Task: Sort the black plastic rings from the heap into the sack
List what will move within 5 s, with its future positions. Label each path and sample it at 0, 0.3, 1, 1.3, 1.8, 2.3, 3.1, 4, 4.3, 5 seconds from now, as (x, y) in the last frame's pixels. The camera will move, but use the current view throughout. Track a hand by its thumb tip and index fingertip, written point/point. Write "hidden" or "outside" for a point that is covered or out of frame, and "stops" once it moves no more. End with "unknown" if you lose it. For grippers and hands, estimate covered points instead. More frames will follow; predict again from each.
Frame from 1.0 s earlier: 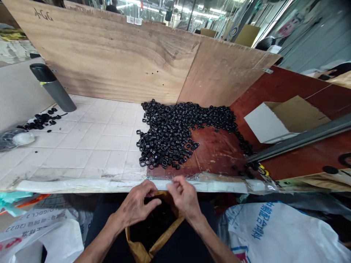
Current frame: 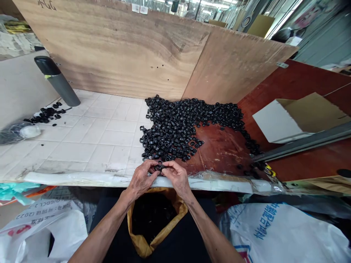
black plastic ring: (160, 168) (159, 169) (159, 168) (157, 170) (157, 167) (159, 167) (157, 211) hidden hidden hidden
left hand: (157, 171)/(158, 165) (157, 171)/(158, 166) (159, 173)/(159, 169) (158, 172)/(158, 170) (156, 170)/(156, 166) (157, 175)/(157, 171) (155, 208)/(157, 205) (162, 169)/(164, 165) (159, 168)/(160, 163) (160, 169)/(161, 165)
right hand: (162, 170)/(163, 165) (163, 172)/(162, 168) (162, 170)/(160, 168) (160, 166)/(159, 172) (163, 166)/(161, 173) (162, 172)/(160, 172) (163, 193)/(162, 201) (164, 171)/(166, 165) (167, 167)/(166, 163) (162, 168)/(162, 165)

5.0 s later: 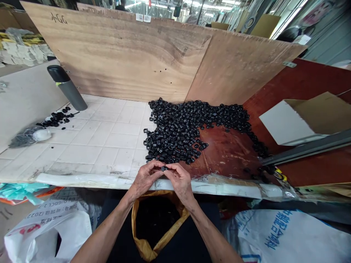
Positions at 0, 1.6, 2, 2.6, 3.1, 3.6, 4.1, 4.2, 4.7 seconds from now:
black plastic ring: (163, 169) (159, 168) (160, 170) (162, 168) (164, 183) (161, 194) hidden hidden hidden
left hand: (164, 172)/(164, 167) (158, 170)/(160, 167) (159, 173)/(161, 170) (161, 170)/(162, 167) (163, 187)/(166, 183) (160, 199)/(163, 193) (164, 170)/(170, 166) (163, 168)/(169, 161) (167, 166)/(167, 164)
right hand: (166, 170)/(166, 168) (160, 163)/(159, 169) (162, 167)/(160, 163) (163, 172)/(164, 172) (167, 184)/(166, 187) (164, 197)/(164, 197) (174, 173)/(170, 166) (173, 171)/(170, 169) (174, 164)/(173, 161)

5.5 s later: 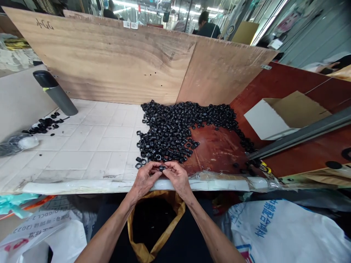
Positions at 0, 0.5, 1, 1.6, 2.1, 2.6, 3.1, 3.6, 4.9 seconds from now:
black plastic ring: (162, 168) (161, 169) (161, 170) (161, 169) (161, 174) (158, 184) (158, 190) (157, 205) hidden
left hand: (161, 172)/(162, 166) (161, 173)/(162, 168) (162, 173)/(162, 168) (160, 172)/(161, 167) (160, 179)/(162, 173) (158, 188)/(159, 182) (156, 196)/(159, 188) (150, 210)/(159, 202) (149, 175)/(150, 167)
right hand: (164, 170)/(165, 165) (164, 171)/(163, 172) (165, 170)/(163, 173) (165, 171)/(167, 180) (163, 175)/(163, 180) (160, 187)/(159, 185) (161, 191)/(160, 197) (157, 206)/(160, 210) (157, 173)/(154, 169)

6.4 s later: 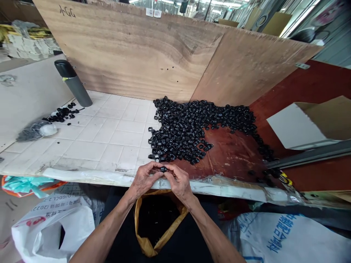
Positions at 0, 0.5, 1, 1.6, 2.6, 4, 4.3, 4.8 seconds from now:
black plastic ring: (163, 169) (162, 168) (161, 168) (161, 177) (162, 201) hidden hidden hidden
left hand: (162, 173)/(163, 167) (162, 171)/(162, 166) (161, 171)/(161, 166) (161, 182)/(160, 176) (161, 203)/(164, 198) (162, 171)/(165, 164) (164, 170)/(162, 162) (165, 171)/(167, 166)
right hand: (166, 172)/(163, 168) (165, 170)/(161, 167) (165, 172)/(165, 173) (166, 180)/(165, 181) (166, 199)/(165, 203) (171, 165)/(171, 166) (169, 168)/(168, 168) (169, 166)/(167, 172)

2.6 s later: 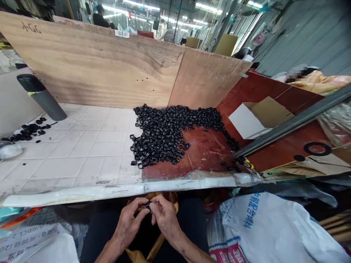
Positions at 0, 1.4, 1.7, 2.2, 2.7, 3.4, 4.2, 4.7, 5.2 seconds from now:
black plastic ring: hidden (148, 173) (148, 171) (149, 173) (148, 170) (150, 183) (149, 195) hidden hidden
left hand: (148, 208)/(150, 203) (147, 176)/(148, 169) (148, 175)/(145, 168) (148, 175)/(150, 171) (147, 174)/(148, 170) (148, 187)/(150, 182) (146, 200)/(151, 194) (151, 171)/(150, 166) (150, 172)/(149, 166)
right hand: (150, 202)/(151, 207) (154, 169)/(154, 170) (152, 172)/(151, 172) (152, 170)/(151, 176) (152, 171)/(152, 180) (154, 180)/(155, 188) (151, 194)/(152, 198) (175, 161)/(177, 157) (163, 168)/(163, 165)

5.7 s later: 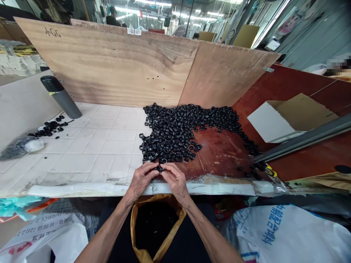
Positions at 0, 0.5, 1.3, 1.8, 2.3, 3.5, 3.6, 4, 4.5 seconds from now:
black plastic ring: hidden hidden hidden hidden hidden hidden hidden (153, 169) (168, 170)
left hand: (158, 172)/(160, 165) (159, 173)/(159, 169) (159, 173)/(158, 169) (160, 175)/(160, 171) (158, 172)/(158, 168) (165, 170)/(164, 161) (162, 163)/(164, 159) (155, 171)/(156, 168) (167, 174)/(169, 168)
right hand: (163, 172)/(160, 168) (162, 172)/(159, 169) (164, 174)/(159, 169) (163, 168)/(163, 176) (160, 173)/(161, 179) (179, 164)/(180, 157) (176, 163)/(176, 154) (175, 167)/(172, 161) (178, 169)/(174, 163)

